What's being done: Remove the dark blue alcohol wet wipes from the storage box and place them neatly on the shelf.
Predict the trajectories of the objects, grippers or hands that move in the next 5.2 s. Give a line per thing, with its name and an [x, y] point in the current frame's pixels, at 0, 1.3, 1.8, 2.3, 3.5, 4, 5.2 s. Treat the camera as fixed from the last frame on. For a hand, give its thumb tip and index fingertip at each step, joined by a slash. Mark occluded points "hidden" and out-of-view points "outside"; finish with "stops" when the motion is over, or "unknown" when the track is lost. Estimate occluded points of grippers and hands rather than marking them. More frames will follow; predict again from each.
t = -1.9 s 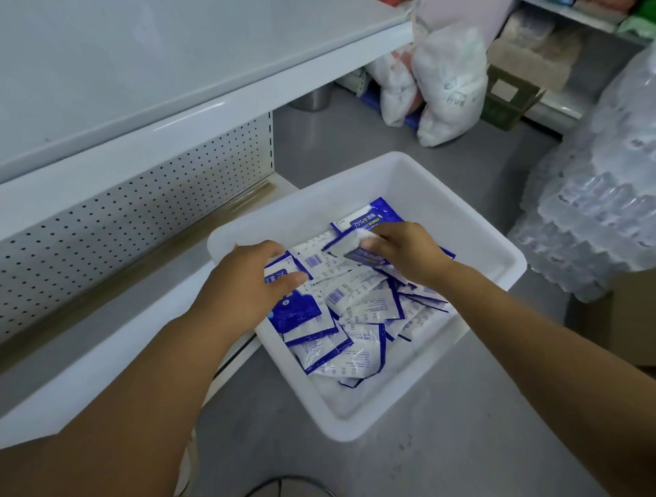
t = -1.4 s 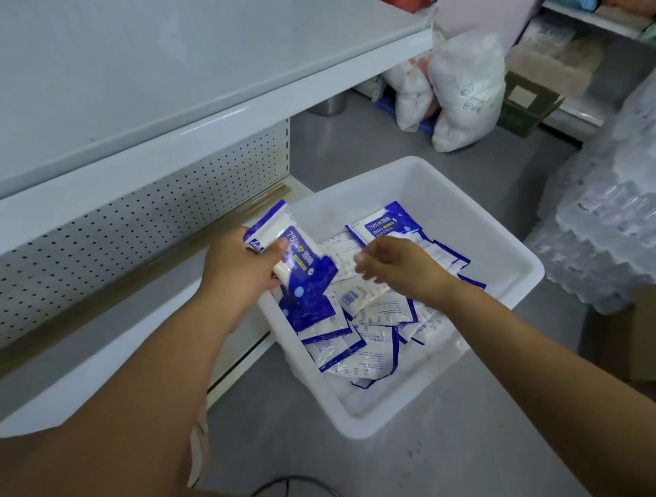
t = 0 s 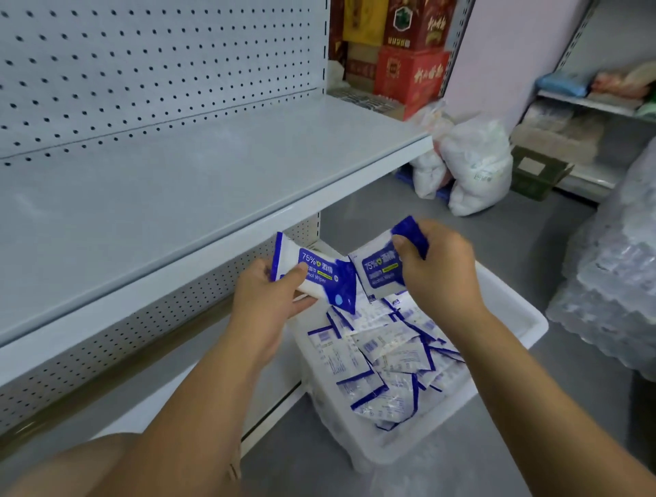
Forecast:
dark blue and white alcohol wipes pack: [315, 273] outside outside outside outside stops
dark blue and white alcohol wipes pack: [387, 261] [103, 152] [75, 151] [40, 149] [106, 131] [100, 126] [100, 126]
left hand: [304, 267]/[298, 262] outside outside [33, 176]/outside [56, 175]/[9, 174] [57, 173]/[19, 163] [336, 330]/[321, 297]
right hand: [402, 236]/[402, 248] [90, 115]/[91, 121] [48, 137]/[58, 128] [18, 134]/[35, 118] [86, 131]/[122, 104] [114, 128]/[129, 102] [397, 333]/[401, 314]

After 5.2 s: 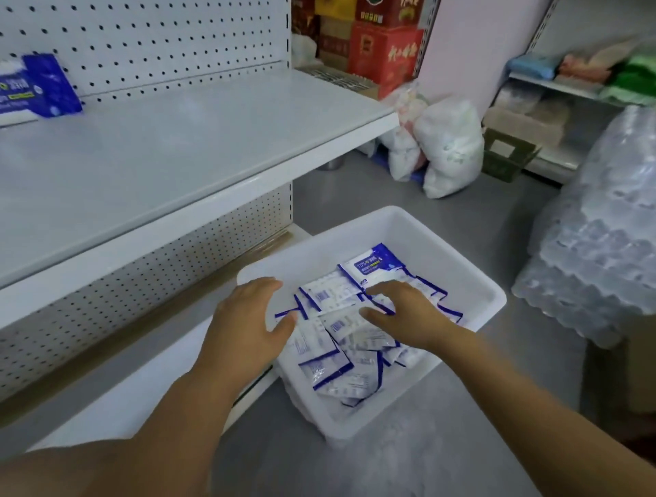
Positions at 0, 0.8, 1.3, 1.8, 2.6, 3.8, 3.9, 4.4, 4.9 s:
dark blue and white alcohol wipes pack: [313, 338] [303, 338] [313, 325] [287, 247] [31, 103] [29, 119] [27, 113] [36, 104] [41, 100]
dark blue and white alcohol wipes pack: [325, 364] [315, 360] [325, 341] [297, 257] outside outside outside outside outside
left hand: [295, 310]/[281, 277] [282, 315]/[267, 290] [283, 288]/[268, 276] [260, 229]/[262, 233] outside outside outside outside outside
right hand: [360, 311]/[365, 293] [302, 334]/[325, 334] [335, 318]/[338, 312] [328, 231]/[335, 222] [42, 52]/[79, 95] [33, 101]/[30, 89] [34, 96]/[30, 85] [32, 82]/[43, 83] [41, 76]/[58, 76]

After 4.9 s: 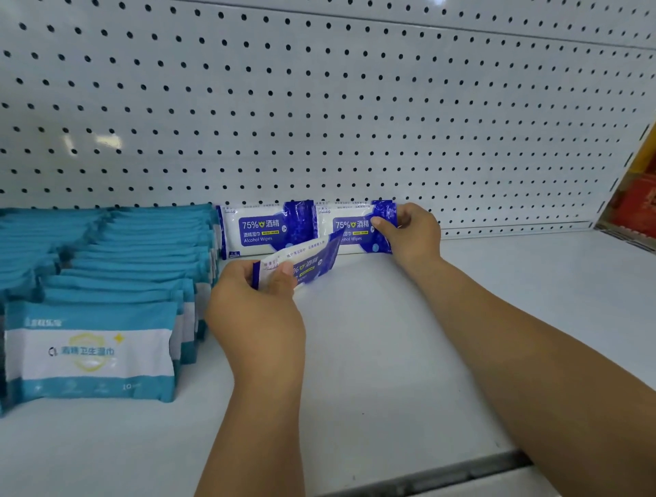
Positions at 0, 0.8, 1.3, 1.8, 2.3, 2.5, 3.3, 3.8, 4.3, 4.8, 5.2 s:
dark blue and white alcohol wipes pack: [300, 261] [320, 250] [279, 240] [267, 231] [267, 226] stops
left hand: [286, 260]/[277, 260] [282, 281]/[255, 266] [305, 314]/[269, 299] [306, 305]/[272, 301] [334, 313]/[295, 283] [445, 371]/[403, 306] outside outside outside outside outside
right hand: [377, 217]/[388, 217] [333, 237]/[342, 233] [284, 228]/[298, 216] [271, 220]/[292, 196] [376, 293]/[378, 258] [501, 360]/[497, 298] outside outside outside outside outside

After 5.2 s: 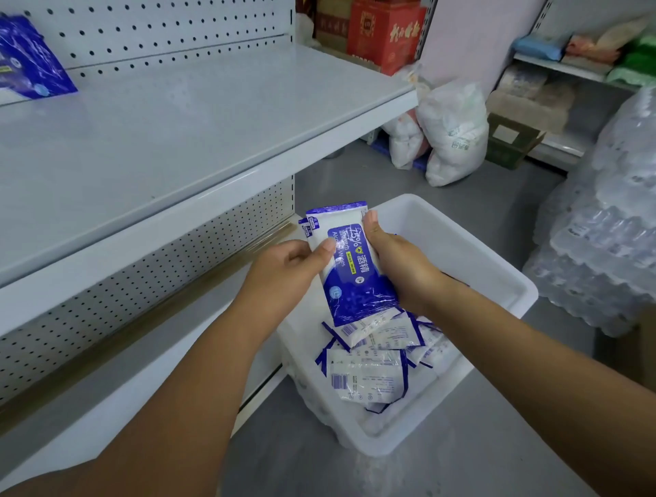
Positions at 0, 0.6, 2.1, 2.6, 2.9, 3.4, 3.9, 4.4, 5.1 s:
dark blue and white alcohol wipes pack: [333, 261] [214, 150] [11, 72] [2, 74] [13, 68] stops
dark blue and white alcohol wipes pack: [351, 263] [246, 158] outside outside outside outside outside outside outside
left hand: [335, 239]/[326, 256] [228, 132]/[224, 158] outside outside outside outside outside outside [59, 151]/outside
right hand: [364, 210]/[348, 246] [292, 170]/[286, 178] [14, 51]/[17, 27] outside/[21, 9] outside outside outside outside [107, 115]/[110, 63]

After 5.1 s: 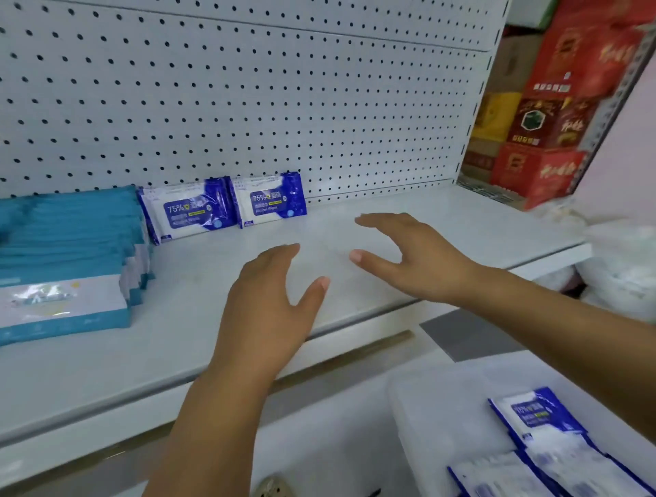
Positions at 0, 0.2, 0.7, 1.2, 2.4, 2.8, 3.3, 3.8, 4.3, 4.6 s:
dark blue and white alcohol wipes pack: hidden outside outside outside outside outside [542, 419] [421, 278] [288, 183] [242, 192]
dark blue and white alcohol wipes pack: [494, 479] [494, 479] [494, 479] [493, 489] outside outside [508, 418] [410, 289] [302, 203] [256, 209]
left hand: [326, 273]/[300, 236] [429, 311]/[405, 264] [480, 414]/[458, 360] [438, 419]/[412, 371] [438, 432]/[412, 375] [439, 424]/[412, 372] [507, 368]/[495, 377] [387, 253]/[385, 258] [244, 203]/[250, 215] [213, 210]/[215, 212]
right hand: [354, 252]/[357, 215] [456, 287]/[457, 252] [528, 494]/[522, 466] [490, 487]/[489, 469] outside outside [533, 392]/[518, 377] [454, 310]/[450, 269] [339, 193]/[329, 192] [288, 187]/[282, 201]

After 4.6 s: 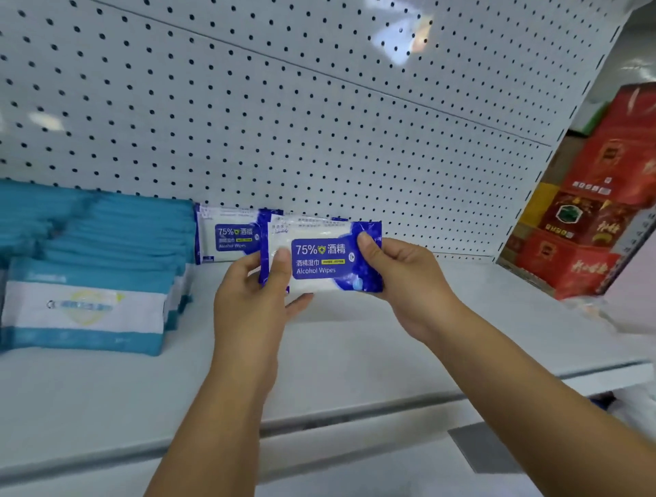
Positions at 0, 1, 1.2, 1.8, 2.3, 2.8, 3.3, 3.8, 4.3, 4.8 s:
dark blue and white alcohol wipes pack: [320, 238] [305, 273] [320, 283] [321, 263] [318, 241] [319, 239] stops
dark blue and white alcohol wipes pack: [322, 255] [293, 272] [287, 268] [251, 265] [255, 266] [252, 266] [269, 266] [244, 244] [244, 235] [244, 236]
left hand: [282, 248]/[278, 249] [284, 269]/[273, 264] [269, 270]/[264, 263] [249, 273]/[234, 262] [253, 270]/[238, 262] [250, 270]/[236, 265] [257, 266]/[245, 246] [187, 271]/[158, 241] [168, 303]/[113, 235] [197, 290]/[136, 239]
right hand: [360, 239]/[346, 251] [330, 254]/[316, 259] [336, 253]/[327, 254] [330, 262]/[356, 227] [326, 245]/[335, 222] [302, 253]/[317, 222] [281, 256]/[276, 225] [254, 234]/[262, 232] [236, 252]/[242, 212] [255, 257]/[266, 212]

